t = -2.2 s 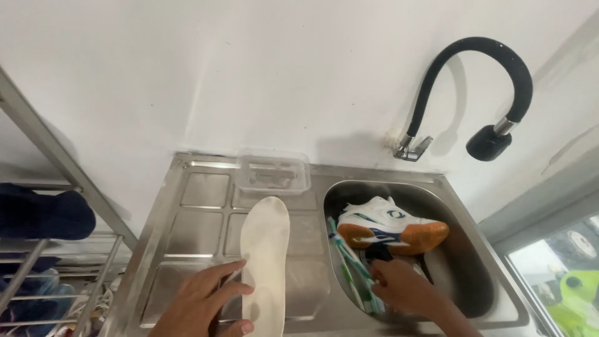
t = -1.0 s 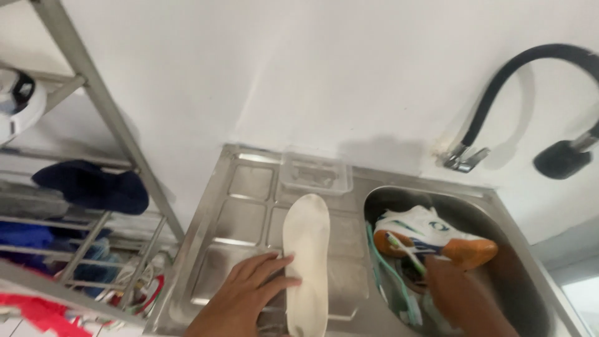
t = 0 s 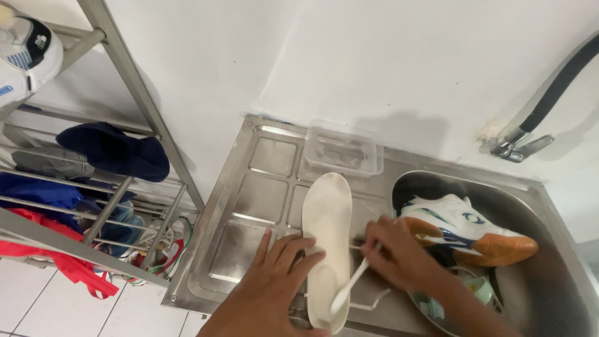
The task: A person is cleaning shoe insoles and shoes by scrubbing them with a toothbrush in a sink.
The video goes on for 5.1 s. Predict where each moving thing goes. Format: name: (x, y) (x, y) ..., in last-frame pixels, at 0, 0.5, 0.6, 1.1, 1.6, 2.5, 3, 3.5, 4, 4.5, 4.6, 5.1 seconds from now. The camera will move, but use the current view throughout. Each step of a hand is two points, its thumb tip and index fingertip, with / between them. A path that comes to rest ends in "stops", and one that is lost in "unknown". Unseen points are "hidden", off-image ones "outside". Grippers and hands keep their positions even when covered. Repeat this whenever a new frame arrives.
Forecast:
white shoe insole: (328, 251) (329, 249) (330, 248) (332, 252) (332, 251) (336, 234) (338, 233) (340, 233) (336, 235) (332, 245) (334, 246) (310, 244)
white toothbrush: (362, 268) (362, 268) (371, 246) (366, 256) (367, 253) (489, 242) (551, 237) (564, 229) (528, 183) (498, 145) (495, 148) (433, 226)
chrome faucet lever: (534, 146) (534, 146) (534, 146) (534, 146) (534, 146) (525, 165) (523, 164) (523, 164) (523, 164) (530, 149) (544, 144) (536, 144)
left hand: outside/(323, 256) (308, 331)/(321, 258) (326, 336)/(323, 255) outside/(325, 256) outside/(324, 253) (323, 282)/(333, 261) (321, 278)/(337, 262) (331, 289)/(339, 263) (333, 325)/(335, 261) (325, 320)/(329, 257) (329, 329)/(327, 258) (319, 323)/(305, 253)
right hand: (365, 247)/(370, 254) (365, 251)/(371, 259) (374, 233)/(381, 239) (374, 243)/(371, 248) (370, 241)/(374, 246) (535, 196)/(534, 160) (560, 240)/(548, 249) (567, 233)/(566, 240) (494, 215)/(500, 213) (517, 168)/(515, 161) (510, 162)/(512, 174) (447, 231)/(445, 246)

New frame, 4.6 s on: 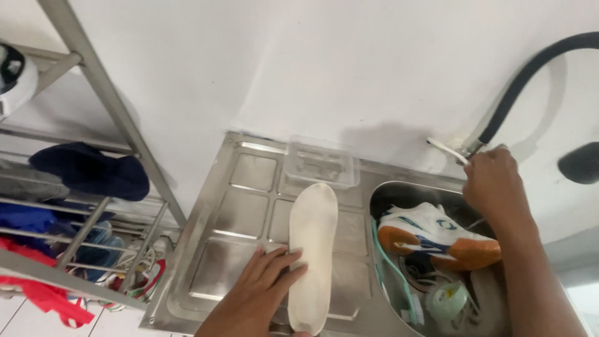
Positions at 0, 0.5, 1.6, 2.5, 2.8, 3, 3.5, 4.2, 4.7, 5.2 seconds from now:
white shoe insole: (313, 256) (290, 256) (298, 273) (308, 279) (308, 277) (310, 276) (312, 273) stops
white toothbrush: (457, 155) (406, 231) (400, 280) (370, 281) (373, 274) (369, 281) (372, 274) (375, 277) (385, 265) (379, 264)
left hand: outside/(307, 268) (301, 334)/(285, 265) (292, 308)/(310, 280) (285, 326)/(304, 302) (284, 320)/(305, 295) (286, 320)/(305, 294) (292, 318)/(308, 291) (286, 299)/(310, 293) (291, 310)/(311, 290) (308, 334)/(314, 290)
right hand: (470, 169)/(474, 179) (419, 235)/(419, 250) (412, 273)/(423, 288) (378, 278)/(379, 283) (383, 270)/(392, 283) (378, 274)/(385, 287) (380, 268)/(383, 283) (381, 267)/(385, 282) (395, 256)/(397, 271) (390, 256)/(400, 269)

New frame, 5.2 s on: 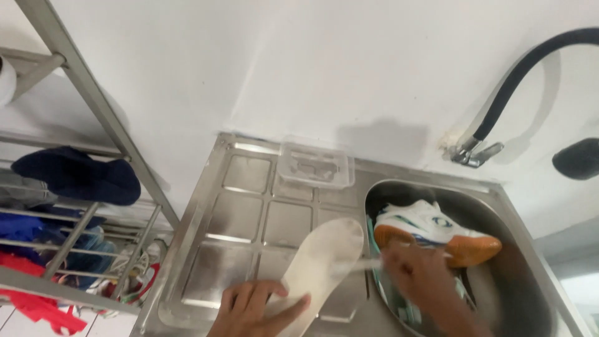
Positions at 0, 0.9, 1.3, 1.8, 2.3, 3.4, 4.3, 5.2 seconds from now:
white shoe insole: (312, 278) (321, 274) (323, 270) (324, 270) (327, 276) (329, 277) (328, 274) (327, 282)
white toothbrush: (374, 264) (354, 302) (359, 278) (352, 273) (358, 273) (349, 311) (358, 274) (347, 284)
left hand: outside/(309, 294) outside/(321, 285) outside/(326, 291) outside/(325, 289) outside/(328, 296) outside/(326, 297) outside/(323, 277) outside/(301, 245)
right hand: (385, 256)/(396, 269) (353, 278)/(372, 292) (362, 258)/(370, 269) (357, 252)/(353, 256) (361, 254)/(362, 265) (345, 290)/(366, 300) (362, 257)/(368, 269) (351, 269)/(358, 279)

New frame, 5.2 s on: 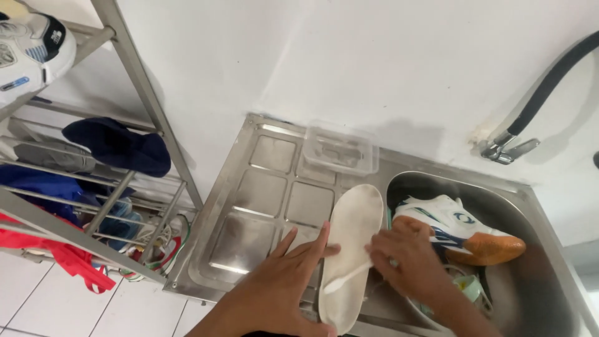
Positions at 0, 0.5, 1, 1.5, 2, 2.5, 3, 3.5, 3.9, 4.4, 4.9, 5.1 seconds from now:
white shoe insole: (350, 257) (350, 256) (349, 254) (349, 256) (344, 252) (306, 258) (304, 260) (304, 263) (309, 268) (330, 275) (332, 268) (334, 269)
white toothbrush: (365, 267) (371, 290) (383, 285) (380, 297) (393, 301) (400, 274) (399, 283) (392, 288) (405, 260) (377, 236) (354, 237) (360, 214)
left hand: (333, 336)/(326, 221) (331, 336)/(348, 272) (355, 319)/(353, 290) (342, 292)/(356, 288) (344, 295)/(355, 285) (340, 305)/(357, 292) (342, 305)/(356, 289) (345, 307)/(358, 287) (334, 326)/(337, 283) (321, 294)/(330, 275) (329, 302)/(332, 272) (330, 302)/(332, 272)
right hand: (371, 253)/(377, 263) (373, 267)/(382, 279) (389, 260)/(398, 272) (384, 273)/(388, 278) (399, 278)/(407, 290) (406, 255)/(410, 264) (410, 263)/(414, 276) (406, 270)/(412, 283) (420, 245)/(429, 262) (391, 219)/(400, 235) (367, 220)/(376, 236) (376, 200)/(383, 216)

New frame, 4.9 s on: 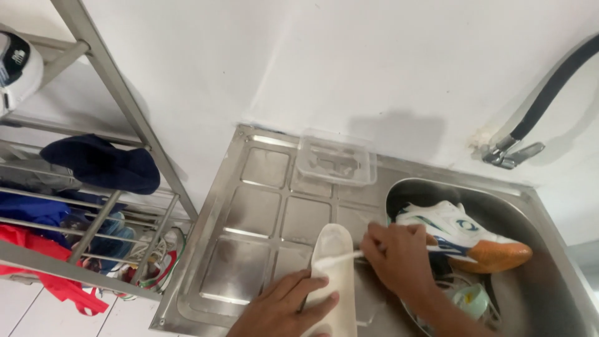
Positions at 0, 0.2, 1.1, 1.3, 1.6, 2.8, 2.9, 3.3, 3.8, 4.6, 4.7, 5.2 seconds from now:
white shoe insole: (333, 292) (335, 294) (336, 292) (333, 293) (338, 294) (341, 296) (342, 290) (344, 292) (345, 291) (338, 260) (346, 265) (352, 268)
white toothbrush: (355, 255) (361, 229) (364, 229) (360, 247) (371, 230) (377, 230) (368, 254) (376, 239) (383, 248) (404, 295) (391, 304) (378, 292)
left hand: (331, 331)/(333, 297) (332, 331)/(333, 297) (331, 328)/(335, 297) (330, 332)/(334, 298) (332, 327)/(337, 298) (333, 328)/(340, 300) (335, 333)/(341, 299) (336, 327)/(343, 300) outside/(346, 300) (345, 334)/(346, 299) (348, 333)/(338, 308) outside/(350, 280)
right hand: (368, 237)/(378, 253) (376, 213)/(385, 231) (378, 221)/(385, 238) (373, 229)/(382, 245) (387, 219)/(398, 235) (393, 217)/(398, 234) (380, 234)/(388, 251) (390, 224)/(398, 239) (392, 233)/(401, 248) (407, 272)/(423, 289) (393, 280)/(410, 294) (386, 266)/(401, 283)

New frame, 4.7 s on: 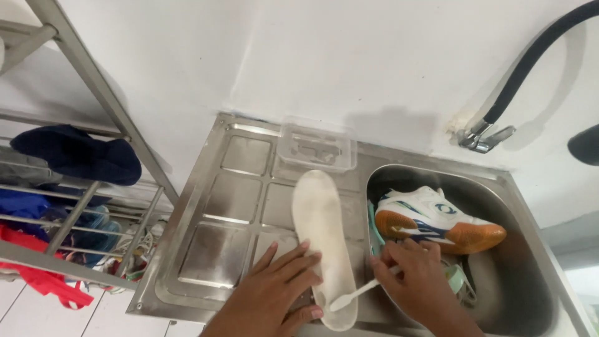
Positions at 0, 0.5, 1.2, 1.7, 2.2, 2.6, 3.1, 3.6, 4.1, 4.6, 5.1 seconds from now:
white shoe insole: (325, 247) (329, 250) (327, 248) (332, 259) (328, 258) (330, 254) (328, 254) (330, 255) (334, 254) stops
white toothbrush: (371, 285) (357, 273) (363, 273) (374, 290) (373, 309) (390, 299) (380, 304) (380, 302) (388, 305) (396, 309) (400, 312)
left hand: (325, 311)/(317, 289) (327, 336)/(328, 261) (322, 325)/(329, 266) (345, 300)/(335, 289) (347, 300)/(336, 282) (348, 297)/(336, 280) (336, 298)/(339, 267) (347, 308)/(331, 247) (350, 309)/(333, 236) (352, 308)/(336, 234) (355, 309)/(337, 237)
right hand: (373, 262)/(389, 274) (365, 247)/(380, 263) (372, 252)/(382, 267) (377, 262)/(397, 276) (379, 285)/(384, 292) (402, 280)/(411, 290) (388, 282)/(398, 293) (385, 277)/(402, 291) (395, 281)/(403, 290) (411, 290)/(420, 297) (414, 292)/(430, 303)

